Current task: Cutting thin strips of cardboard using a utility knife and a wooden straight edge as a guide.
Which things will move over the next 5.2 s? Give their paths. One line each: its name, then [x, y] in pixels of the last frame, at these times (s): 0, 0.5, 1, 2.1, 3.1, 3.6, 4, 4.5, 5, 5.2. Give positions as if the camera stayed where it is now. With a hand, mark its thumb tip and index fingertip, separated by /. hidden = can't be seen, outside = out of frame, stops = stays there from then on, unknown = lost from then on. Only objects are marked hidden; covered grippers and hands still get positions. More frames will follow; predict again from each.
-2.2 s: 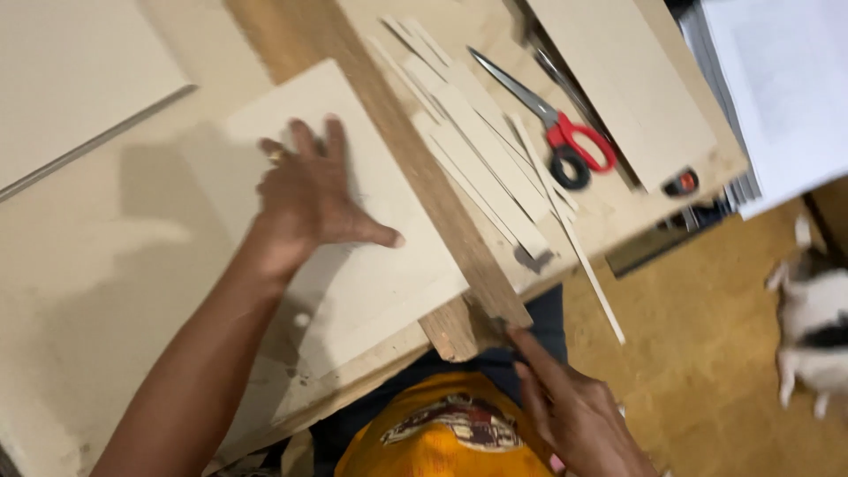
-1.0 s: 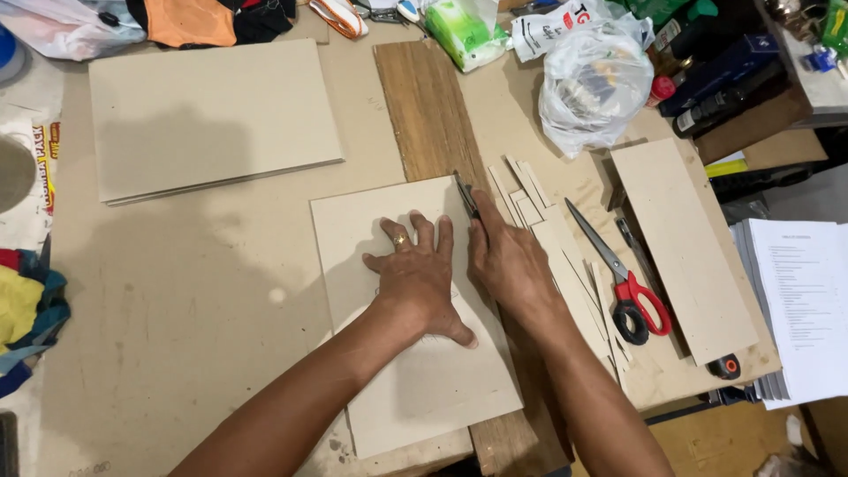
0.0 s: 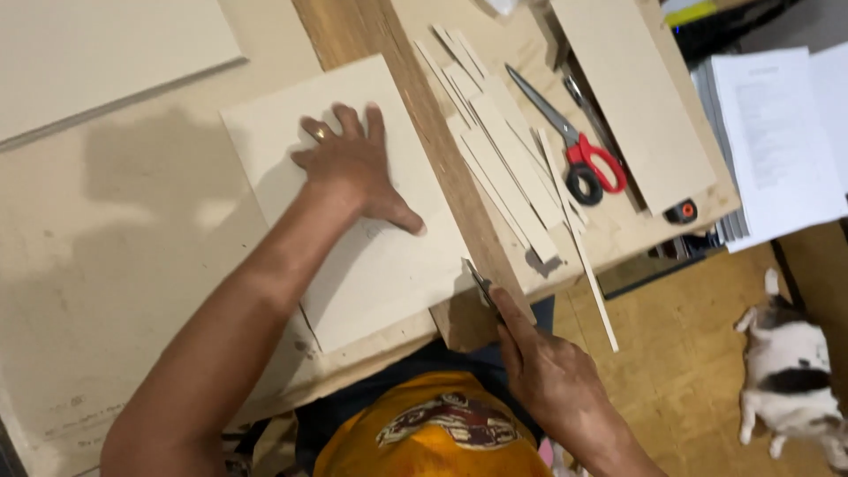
utility knife: [482, 289] [489, 313] [480, 164] [393, 91] [494, 322] [446, 146] [397, 83] [388, 81] [415, 142] [448, 216]
right hand: [499, 340]/[495, 287] [513, 377]/[505, 321] [489, 208]/[493, 163] [403, 112]/[398, 79] [511, 375]/[508, 323] [457, 183]/[458, 137] [412, 113]/[404, 73] [403, 105]/[394, 72] [421, 166]/[417, 135] [460, 256]/[457, 210]

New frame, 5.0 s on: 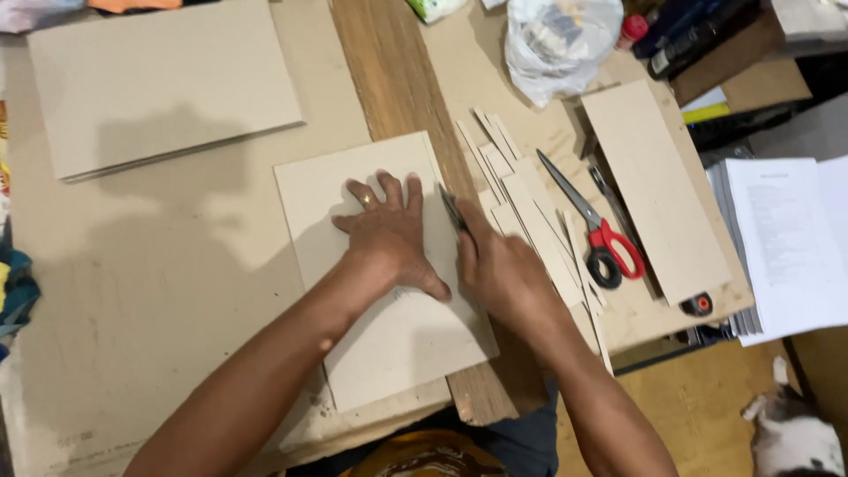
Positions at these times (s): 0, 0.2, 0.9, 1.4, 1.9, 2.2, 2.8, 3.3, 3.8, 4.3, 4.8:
utility knife: [453, 212] [477, 284] [511, 388] [492, 293] [508, 248] [465, 200] [438, 160] [430, 158] [485, 323] [498, 378] [543, 383]
right hand: [459, 236]/[454, 204] [485, 324]/[485, 278] [532, 453]/[532, 398] [509, 323]/[509, 278] [519, 280]/[523, 240] [471, 237]/[470, 197] [444, 184]/[444, 153] [441, 182]/[436, 154] [492, 366]/[494, 319] [511, 447]/[515, 392] [549, 433]/[554, 381]

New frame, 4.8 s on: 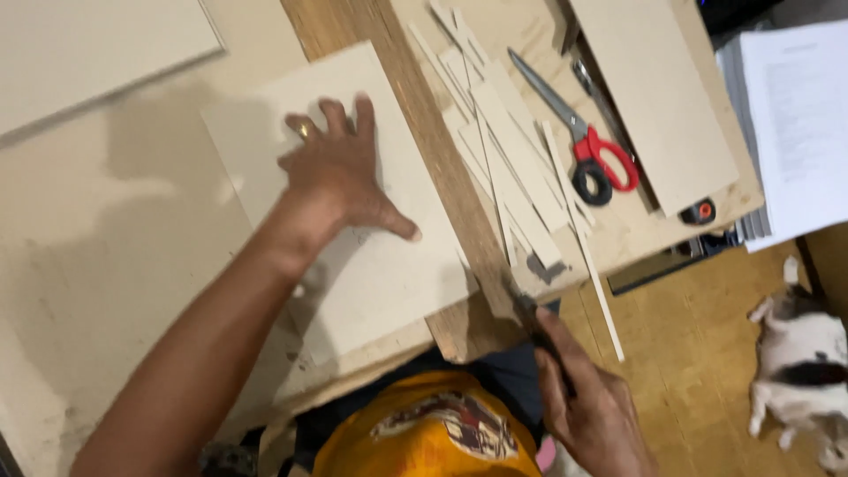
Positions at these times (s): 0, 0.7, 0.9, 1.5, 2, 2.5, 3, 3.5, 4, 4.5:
utility knife: [527, 315] [389, 80] [387, 81] [393, 110] [478, 298] [501, 336] [506, 209] [394, 89] [379, 78] [389, 80]
thin cardboard strip: hidden hidden hidden hidden [425, 175] [425, 175] [433, 117] hidden hidden hidden
right hand: [536, 363]/[539, 312] [403, 109]/[398, 75] [401, 111]/[394, 77] [405, 141]/[399, 106] [491, 351]/[491, 298] [523, 394]/[526, 345] [514, 260]/[516, 214] [415, 127]/[406, 87] [394, 114]/[389, 77] [404, 114]/[399, 75]

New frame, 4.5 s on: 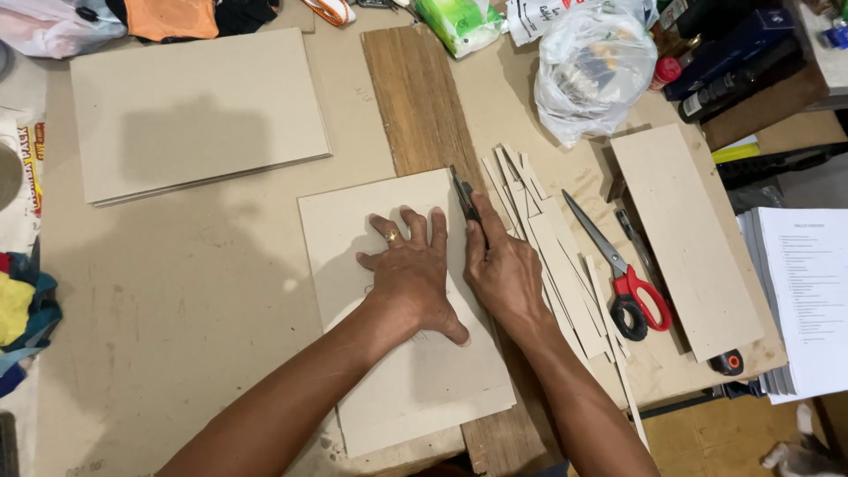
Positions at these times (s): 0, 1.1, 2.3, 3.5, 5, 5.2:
utility knife: [465, 197] [488, 214] [463, 205] [535, 453] [463, 212] [485, 284]
right hand: [474, 228]/[473, 194] [498, 237]/[496, 201] [470, 236]/[467, 206] outside/[563, 467] [470, 240]/[467, 209] [491, 317]/[488, 279]

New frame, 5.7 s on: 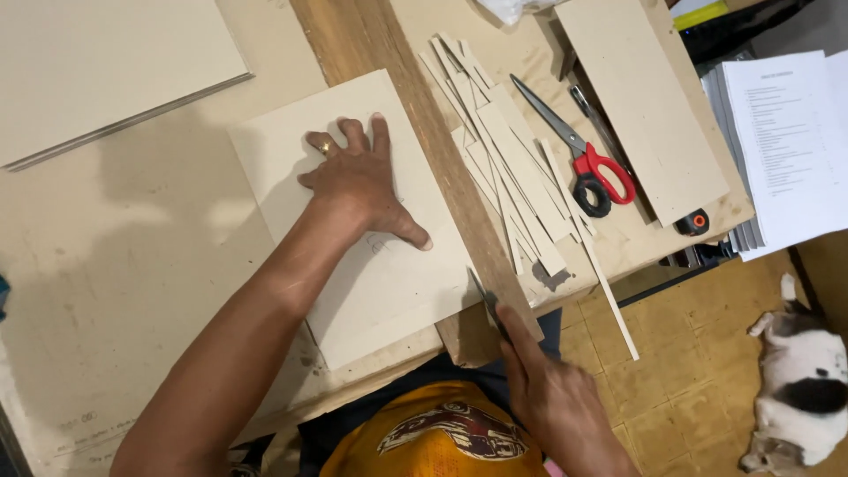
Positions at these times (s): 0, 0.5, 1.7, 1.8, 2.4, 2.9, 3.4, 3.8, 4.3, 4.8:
utility knife: [489, 305] [500, 337] [430, 147] [415, 120] [388, 86] [487, 297] [503, 283] [515, 232] [475, 243] [489, 241]
right hand: [504, 356]/[505, 306] [518, 394]/[521, 343] [444, 182]/[437, 140] [426, 150]/[418, 108] [402, 114]/[397, 83] [504, 348]/[503, 302] [517, 319]/[517, 277] [520, 272]/[524, 228] [493, 269]/[489, 226] [504, 262]/[505, 222]

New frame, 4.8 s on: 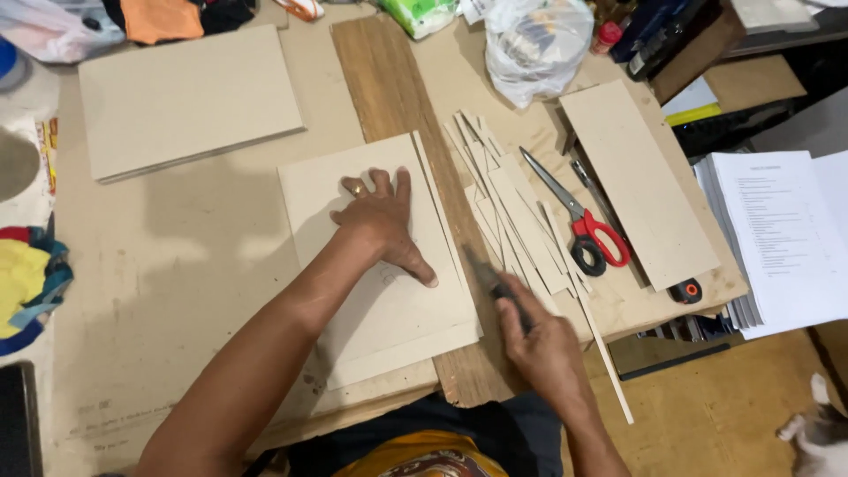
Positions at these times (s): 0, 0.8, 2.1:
utility knife: [493, 285] [506, 297] [526, 265]
thin cardboard strip: [449, 235] [449, 235] [535, 190]
left hand: [435, 288]/[401, 168] [413, 274]/[401, 189] [394, 257]/[404, 176]
right hand: [505, 305]/[509, 270] [517, 320]/[523, 287] [545, 284]/[546, 258]

